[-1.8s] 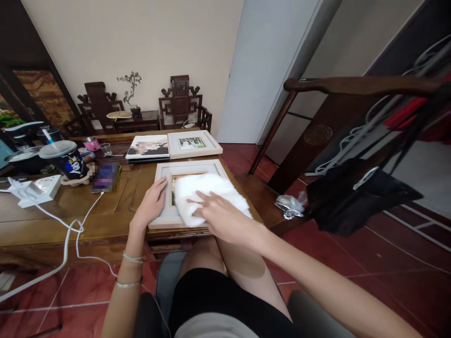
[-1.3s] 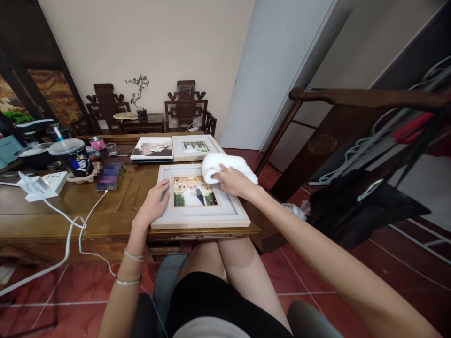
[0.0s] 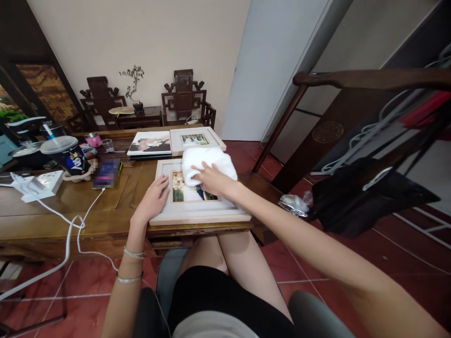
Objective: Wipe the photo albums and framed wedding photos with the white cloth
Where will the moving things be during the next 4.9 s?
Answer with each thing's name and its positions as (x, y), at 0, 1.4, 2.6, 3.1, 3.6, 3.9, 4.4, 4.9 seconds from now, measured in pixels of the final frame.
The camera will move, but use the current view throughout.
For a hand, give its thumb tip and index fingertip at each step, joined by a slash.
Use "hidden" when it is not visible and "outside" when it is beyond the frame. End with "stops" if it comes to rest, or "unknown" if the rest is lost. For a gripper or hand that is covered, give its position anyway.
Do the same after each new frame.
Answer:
white cloth: (208, 164) (199, 196) (205, 193) (254, 194) (229, 159) (184, 157) (227, 155) (230, 170)
left hand: (170, 188)/(173, 179) (168, 185)/(171, 178) (168, 183)/(169, 175) (170, 190)/(172, 180) (163, 190)/(172, 181) (162, 189)/(172, 180) stops
right hand: (207, 181)/(191, 179) (204, 216)/(180, 216) (202, 213)/(191, 217) (245, 219)/(225, 216) (221, 173)/(211, 173) (178, 174)/(169, 172) (227, 167)/(216, 170) (235, 186)/(217, 189)

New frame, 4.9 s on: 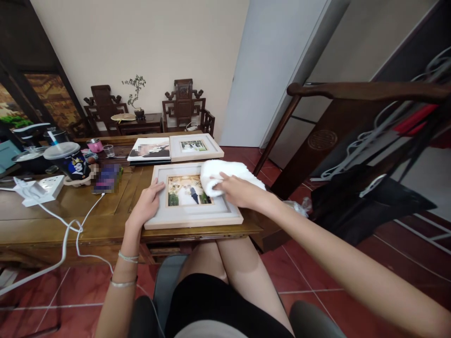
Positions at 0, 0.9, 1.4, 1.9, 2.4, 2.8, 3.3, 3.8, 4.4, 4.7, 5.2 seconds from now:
white cloth: (227, 177) (219, 181) (216, 192) (204, 168) (205, 203) (202, 174) (202, 194) (192, 171) (197, 203) (184, 178) (193, 200)
left hand: (158, 195)/(169, 185) (164, 194)/(166, 184) (163, 193)/(165, 185) (163, 193)/(166, 184) (163, 194)/(166, 184) (164, 194)/(167, 184) (164, 194)/(167, 185) (162, 193)/(167, 185) (166, 190)/(170, 187) (163, 186)/(163, 175) (164, 187)/(165, 179)
right hand: (232, 192)/(215, 194) (212, 197)/(200, 195) (216, 210)/(201, 212) (202, 184)/(187, 179) (215, 222)/(195, 229) (202, 189)/(185, 184) (210, 212)/(190, 218) (192, 188)/(174, 184) (207, 220)/(188, 227) (179, 196)/(165, 192) (192, 218)/(181, 222)

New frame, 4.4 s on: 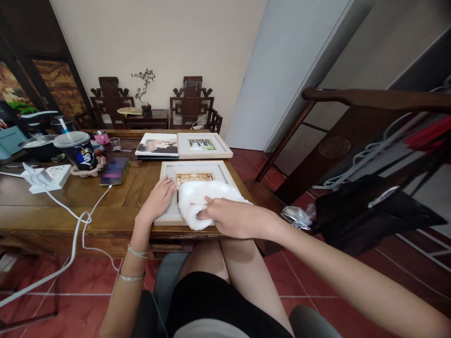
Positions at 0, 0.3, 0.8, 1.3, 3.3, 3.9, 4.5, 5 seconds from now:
white cloth: (209, 201) (194, 174) (204, 197) (195, 203) (233, 171) (198, 160) (239, 180) (229, 160)
left hand: (175, 186)/(179, 183) (174, 182)/(173, 170) (174, 182)/(174, 175) (168, 179)/(173, 176) (176, 188)/(177, 182) (175, 190)/(182, 182) (177, 188)/(178, 181) (175, 188)/(178, 181)
right hand: (219, 219)/(197, 225) (188, 192)/(173, 187) (203, 215)/(191, 219) (183, 228)/(173, 225) (229, 180)/(217, 180) (197, 172)/(191, 173) (243, 192)/(228, 196) (228, 173)/(217, 173)

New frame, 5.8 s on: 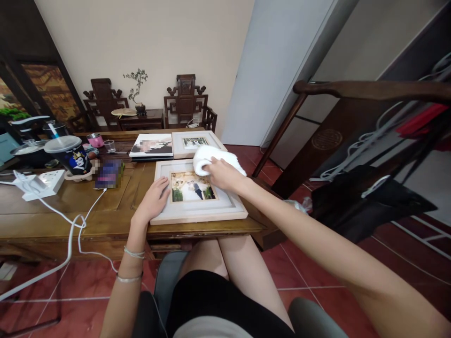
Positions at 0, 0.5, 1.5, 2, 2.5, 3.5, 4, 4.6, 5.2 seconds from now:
white cloth: (216, 161) (228, 198) (207, 194) (201, 168) (195, 185) (214, 197) (214, 198) (202, 197) (240, 181)
right hand: (215, 176)/(205, 175) (229, 211)/(214, 216) (212, 211)/(193, 213) (198, 184)/(185, 183) (195, 200)/(178, 200) (215, 214)/(209, 221) (225, 217)/(203, 220) (210, 219)/(187, 222) (240, 196)/(227, 195)

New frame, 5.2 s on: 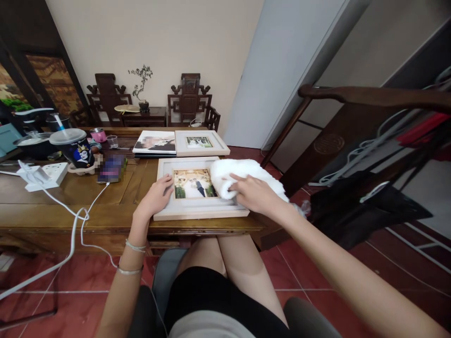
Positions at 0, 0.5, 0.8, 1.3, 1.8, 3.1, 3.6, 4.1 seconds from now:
white cloth: (243, 179) (216, 157) (184, 159) (228, 158) (259, 204) (210, 160) (214, 196) (206, 158)
right hand: (242, 194)/(229, 193) (207, 167)/(199, 166) (180, 173)/(169, 172) (227, 169)/(215, 169) (259, 209)/(241, 214) (207, 174)/(195, 170) (225, 211)/(203, 212) (200, 174)/(190, 171)

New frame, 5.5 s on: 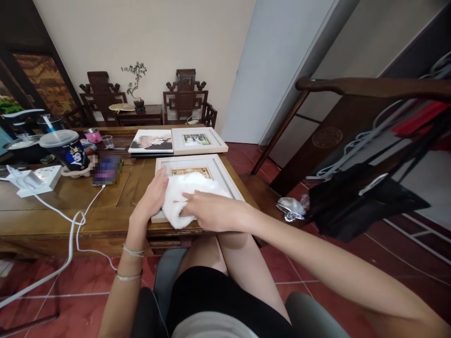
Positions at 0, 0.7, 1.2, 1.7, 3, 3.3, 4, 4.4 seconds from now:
white cloth: (194, 195) (191, 174) (195, 195) (225, 195) (185, 153) (197, 156) (247, 193) (216, 154)
left hand: (168, 177)/(168, 167) (165, 183)/(167, 168) (166, 182)/(168, 174) (166, 187)/(171, 177) (165, 186)/(172, 179) (166, 186)/(173, 179) (162, 189)/(170, 178) (162, 189)/(171, 178)
right hand: (199, 213)/(184, 220) (188, 191)/(175, 191) (197, 215)/(187, 223) (222, 212)/(217, 220) (181, 168)/(174, 166) (190, 167)/(184, 163) (262, 208)/(246, 220) (213, 167)/(204, 166)

